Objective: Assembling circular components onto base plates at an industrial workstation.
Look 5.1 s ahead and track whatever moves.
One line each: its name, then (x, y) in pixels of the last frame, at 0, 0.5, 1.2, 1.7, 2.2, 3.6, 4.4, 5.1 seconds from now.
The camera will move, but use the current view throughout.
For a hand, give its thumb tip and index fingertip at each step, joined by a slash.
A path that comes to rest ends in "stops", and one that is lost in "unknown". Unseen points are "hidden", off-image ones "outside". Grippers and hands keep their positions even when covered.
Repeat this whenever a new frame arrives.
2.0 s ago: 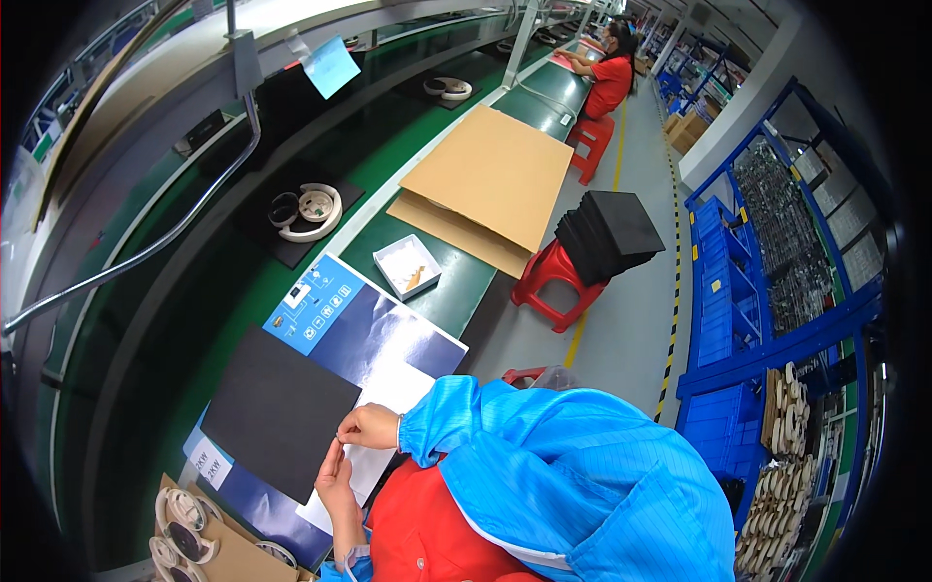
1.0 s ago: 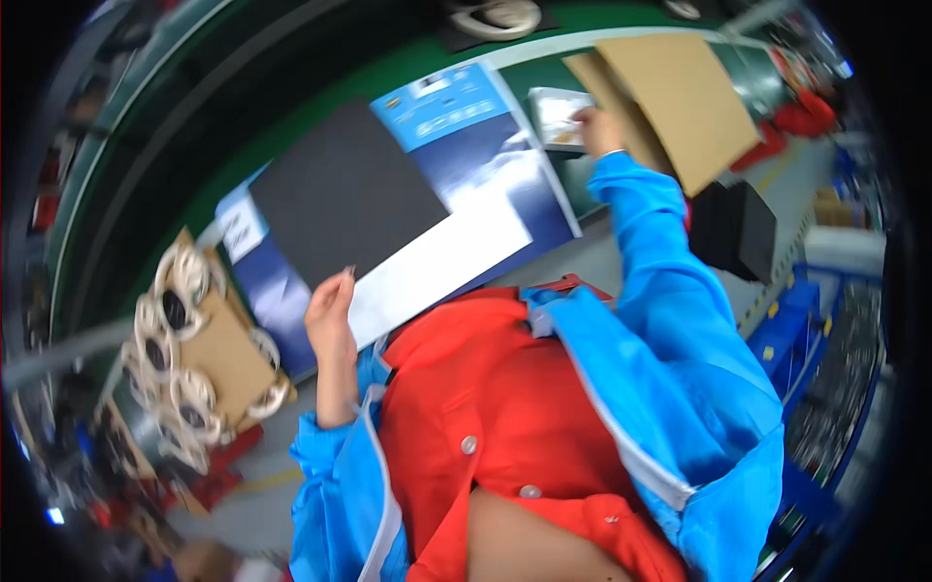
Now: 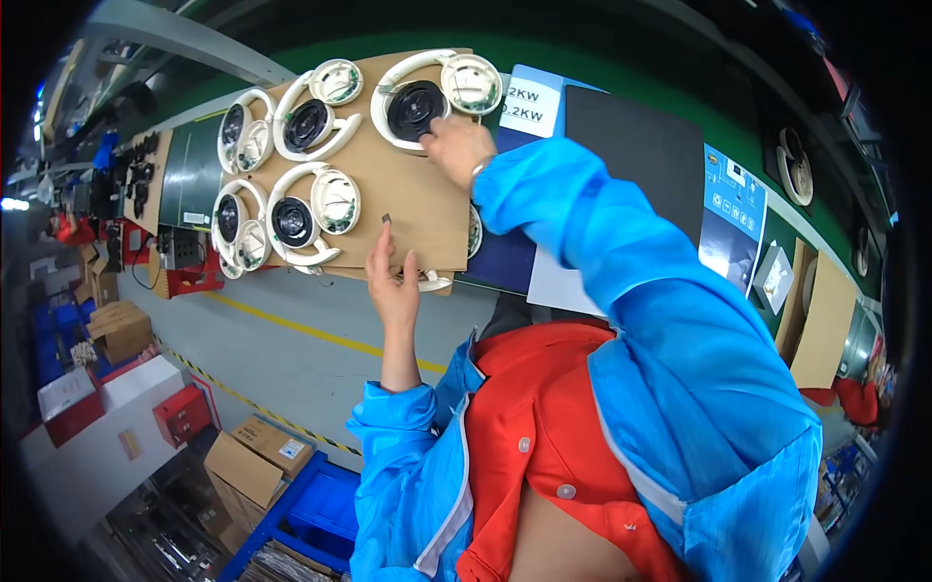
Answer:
white headphones: (435, 99) (619, 188) (653, 197) stops
black round speaker plate: (415, 109) (629, 204) (689, 221) (631, 142) (656, 166) stops
left hand: (412, 257)/(388, 227) (586, 199)/(605, 157) (672, 209)/(703, 171) (612, 127)/(578, 93) (655, 218)/(677, 183) (663, 200)/(663, 186) (647, 201)/(653, 197) (608, 193)/(605, 169)
right hand: (440, 152)/(436, 143) (666, 222)/(656, 210) (693, 208)/(685, 205) (676, 231)/(669, 211) (675, 226)/(677, 210) (675, 200)/(674, 196) (663, 221)/(660, 213) (657, 223)/(656, 211)

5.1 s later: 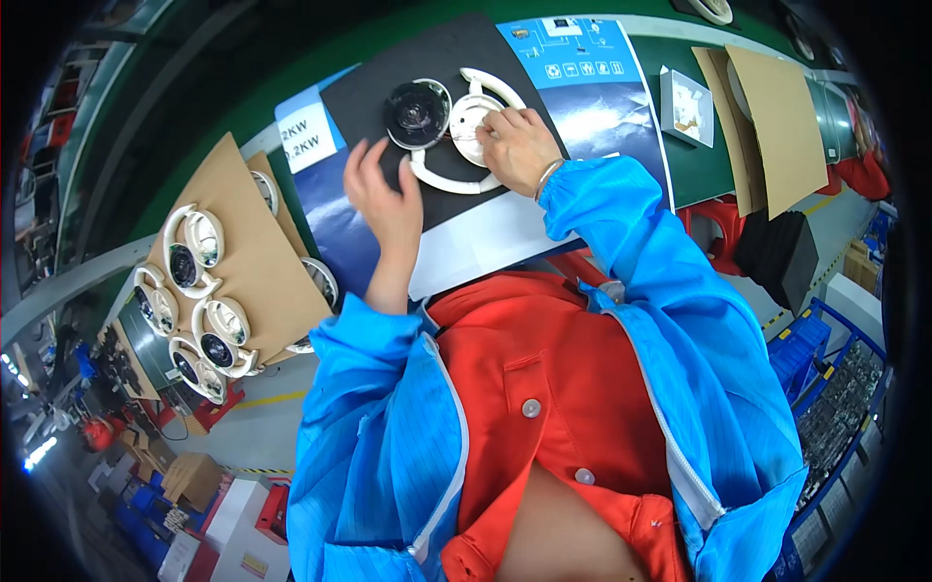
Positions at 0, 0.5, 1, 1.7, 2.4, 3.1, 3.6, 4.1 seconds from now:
white headphones: (459, 131) (459, 131) (458, 100) outside stops
black foam mat: (441, 124) (441, 124) (447, 107) outside stops
black round speaker plate: (417, 112) (417, 112) (408, 82) outside hidden hidden hidden hidden
left hand: (410, 163)/(386, 146) (400, 202)/(369, 188) (375, 173)/(358, 156) (296, 111)/(286, 105) (172, 84)/(157, 95) (167, 55)/(148, 55) (141, 83)/(144, 72) (118, 122)/(117, 124)
right hand: (492, 146)/(486, 134) (540, 140)/(554, 120) (554, 119)/(550, 103) (641, 10)/(649, 5) (330, 9)/outside (330, 8)/outside (335, 8)/outside outside

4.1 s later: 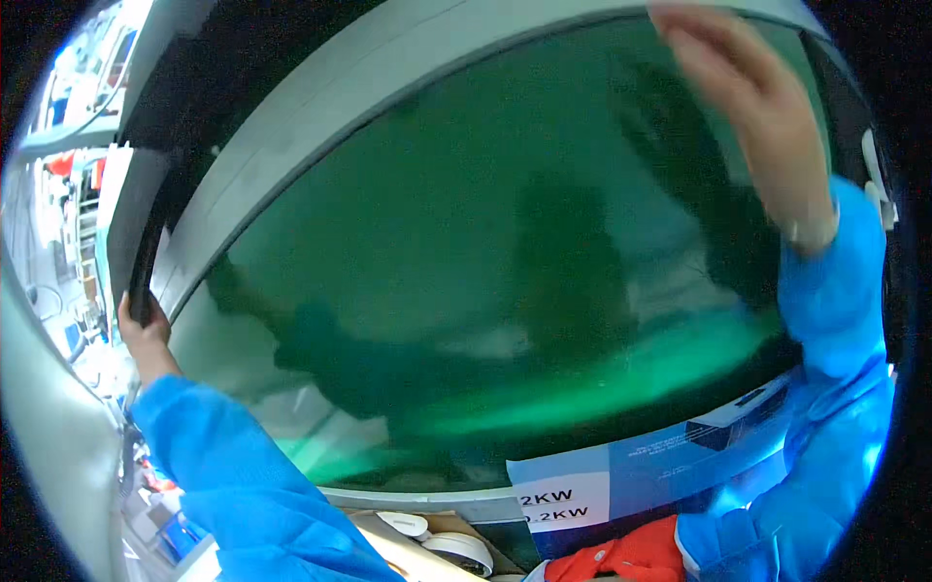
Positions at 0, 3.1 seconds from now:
bunch of black foam mats: (167, 145) (834, 195)
left hand: (131, 286)/(132, 286) (609, 458)/(644, 361)
right hand: (688, 74)/(662, 20) (858, 177)/(838, 157)

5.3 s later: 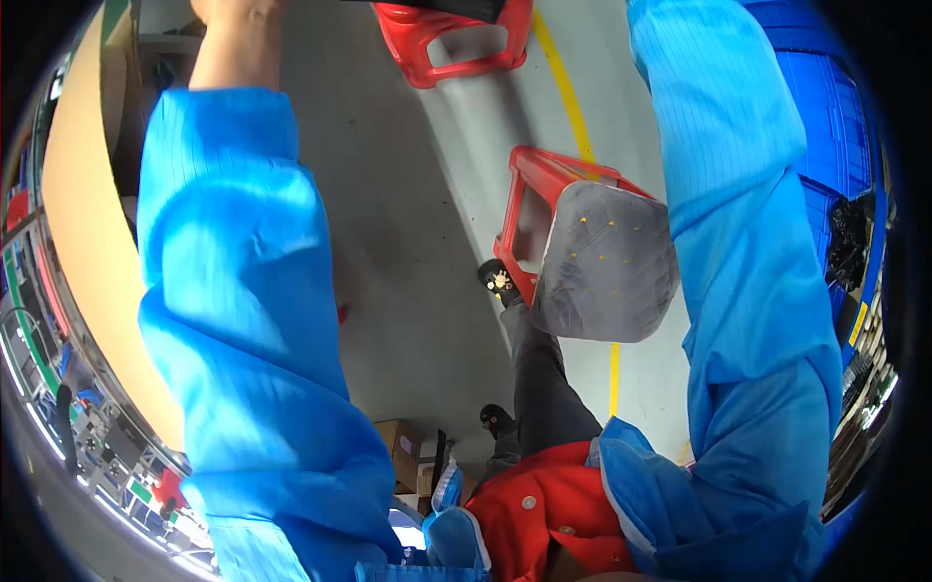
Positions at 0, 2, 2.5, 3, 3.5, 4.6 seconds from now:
black foam mat: (233, 485) (233, 485) (233, 485) (233, 485) (233, 485) (211, 466)
bunch of black foam mats: (444, 7) outside stops
black foam mat: hidden hidden (152, 33) outside outside (92, 140)
left hand: outside (530, 316)/(514, 298) (534, 489)/(545, 461) (418, 550)/(411, 540) (319, 529)/(314, 525) (221, 427)/(203, 421)
right hand: outside (484, 218)/(480, 205) (694, 225)/(719, 189) outside outside (882, 357)/(831, 184)

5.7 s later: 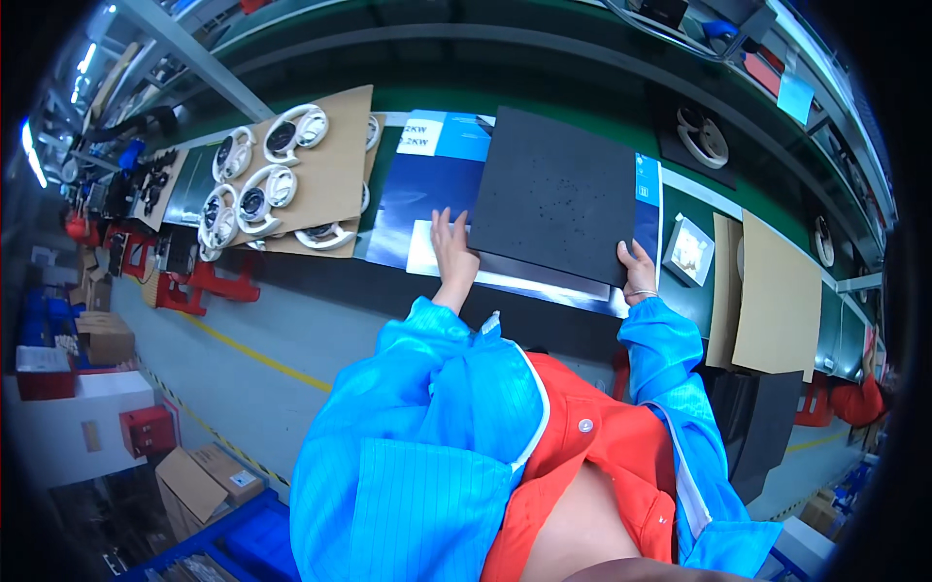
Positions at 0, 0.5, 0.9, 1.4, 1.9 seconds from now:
flexible metal gooseneck tube: (620, 25) (620, 25) (620, 25) (600, 14) (605, 4)
left hand: (468, 238)/(465, 215) (446, 169)/(452, 158) (522, 92)/(532, 89) outside outside

